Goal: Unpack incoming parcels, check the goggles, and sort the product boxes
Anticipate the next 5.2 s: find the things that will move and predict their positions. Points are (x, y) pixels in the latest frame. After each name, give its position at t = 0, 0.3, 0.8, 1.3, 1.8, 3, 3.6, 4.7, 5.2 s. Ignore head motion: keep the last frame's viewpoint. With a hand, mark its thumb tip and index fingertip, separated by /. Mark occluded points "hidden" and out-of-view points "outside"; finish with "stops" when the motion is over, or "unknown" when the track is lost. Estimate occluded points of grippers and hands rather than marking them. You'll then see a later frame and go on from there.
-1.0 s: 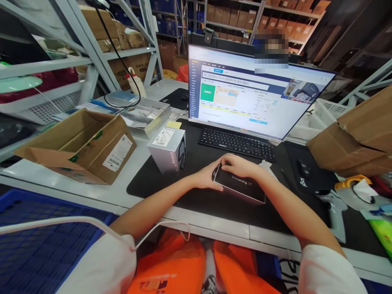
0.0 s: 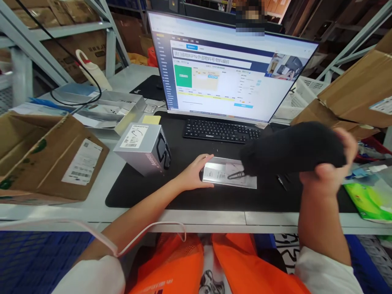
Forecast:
small open box tray: (230, 172) (230, 173) (229, 168) (226, 175) (222, 174) (220, 146) stops
black zippered glasses case: (293, 149) (288, 152) (283, 154) (275, 155) (271, 156) (248, 164) (224, 182) (227, 181) (223, 178)
left hand: (213, 186)/(214, 156) (212, 186)/(215, 166) (208, 157)/(205, 154) (208, 157)/(215, 154) (237, 160)/(245, 160) (232, 175)/(231, 155) (209, 161)/(212, 166) (221, 170)/(224, 173) (200, 159)/(215, 153)

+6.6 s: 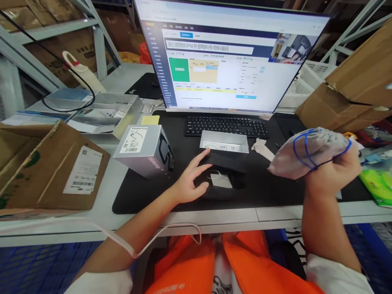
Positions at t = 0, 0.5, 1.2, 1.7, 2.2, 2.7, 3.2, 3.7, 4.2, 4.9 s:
black zippered glasses case: (224, 180) (222, 187) (246, 135) (232, 134) (226, 132) stops
grey pouch with blue drawstring: (308, 152) (265, 167) (264, 169) (270, 169) (268, 175) (242, 165) (250, 162) (243, 175) (237, 168) (238, 156)
left hand: (206, 181)/(215, 166) (207, 195)/(207, 185) (219, 144)/(216, 147) (223, 140)/(218, 132) (268, 175)/(268, 166) (241, 157)/(243, 151) (241, 157)/(247, 135) (233, 169)/(236, 171) (233, 162)/(215, 164) (234, 152)/(241, 142)
right hand: (319, 146)/(316, 147) (259, 159)/(259, 160) (260, 161)/(263, 163) (271, 159)/(272, 161) (274, 162)/(273, 163) (247, 160)/(236, 148) (257, 149)/(252, 140) (253, 168)/(255, 169) (255, 161)/(263, 167) (247, 155)/(245, 161)

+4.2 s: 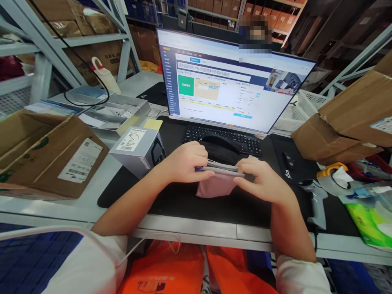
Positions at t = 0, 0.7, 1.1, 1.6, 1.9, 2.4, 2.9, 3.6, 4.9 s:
grey pouch with blue drawstring: (217, 180) (221, 169) (243, 148) (226, 146) (233, 147) hidden hidden hidden hidden
white protective wrap: hidden hidden hidden (285, 139) (280, 142) (244, 149) (234, 150) (237, 145) (229, 148)
left hand: (214, 173)/(198, 173) (218, 165)/(226, 156) (217, 160)/(223, 145) (207, 140)/(210, 136) (236, 155)/(220, 159) (228, 158)/(228, 142) (220, 146)/(216, 154) (207, 137)/(209, 142) (219, 142)/(216, 152)
right hand: (234, 176)/(242, 183) (230, 169)/(228, 175) (273, 137)/(267, 143) (319, 135)/(314, 135) (314, 133)/(308, 135) (269, 133)/(262, 137) (256, 149)/(253, 145) (278, 139)/(268, 138) (249, 150)/(249, 155)

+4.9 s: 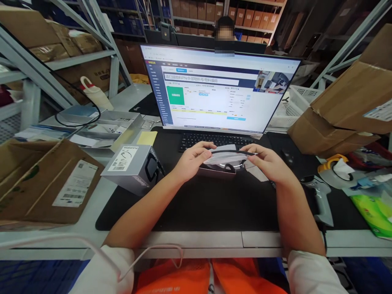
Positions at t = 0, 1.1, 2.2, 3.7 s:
black-framed glasses: (225, 160) (232, 177) (284, 156) (227, 158)
left hand: (213, 151)/(212, 161) (210, 179)/(219, 171) (201, 162)/(201, 163) (213, 160)/(215, 146)
right hand: (245, 155)/(246, 159) (253, 145)/(251, 156) (292, 142)/(283, 145) (254, 165)/(245, 162)

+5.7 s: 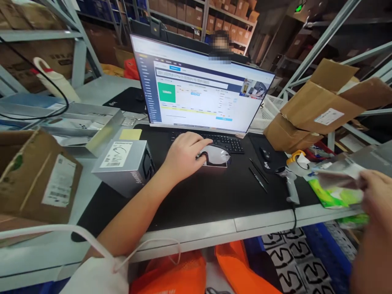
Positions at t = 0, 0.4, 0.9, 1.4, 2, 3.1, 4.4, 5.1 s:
black-framed glasses: (202, 154) (205, 157) (215, 161) (212, 161) (212, 155) (213, 145) (218, 158) (219, 162)
white cleaning cloth: (340, 176) (213, 156) (217, 159) (216, 158) (224, 160) (217, 151) hidden (221, 163)
left hand: (203, 150)/(211, 142) (206, 153)/(215, 139) (214, 159)/(224, 149) (209, 156)/(215, 154) (203, 153)/(212, 150) (204, 152)/(202, 144) (213, 158)/(218, 149) (219, 164)/(220, 151)
right hand: (362, 172)/(361, 181) (220, 158)/(219, 169) (216, 163)/(216, 167) (218, 159)/(214, 162) (221, 162)/(217, 164) (214, 150)/(214, 153) unknown

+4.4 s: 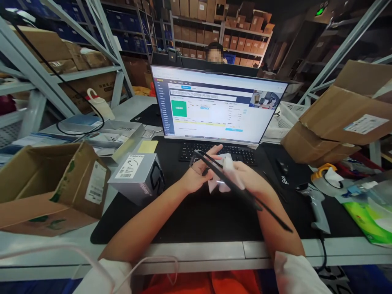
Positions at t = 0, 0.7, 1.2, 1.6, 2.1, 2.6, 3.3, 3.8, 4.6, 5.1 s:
black-framed glasses: (220, 173) (223, 176) (224, 175) (215, 165) (215, 175) (213, 169) (210, 168) (206, 170) (215, 158) (193, 142)
white cleaning cloth: hidden (225, 178) (226, 181) (225, 167) (223, 164) (243, 163) (249, 173) (240, 171) (226, 168) (255, 173)
left hand: (215, 173)/(222, 163) (223, 179)/(225, 165) (225, 184)/(227, 169) (210, 163)/(202, 150) (219, 176)/(208, 166) (210, 171)/(202, 157) (199, 173)/(203, 159) (197, 167)/(212, 162) (206, 161)/(211, 154) (191, 145)/(185, 134)

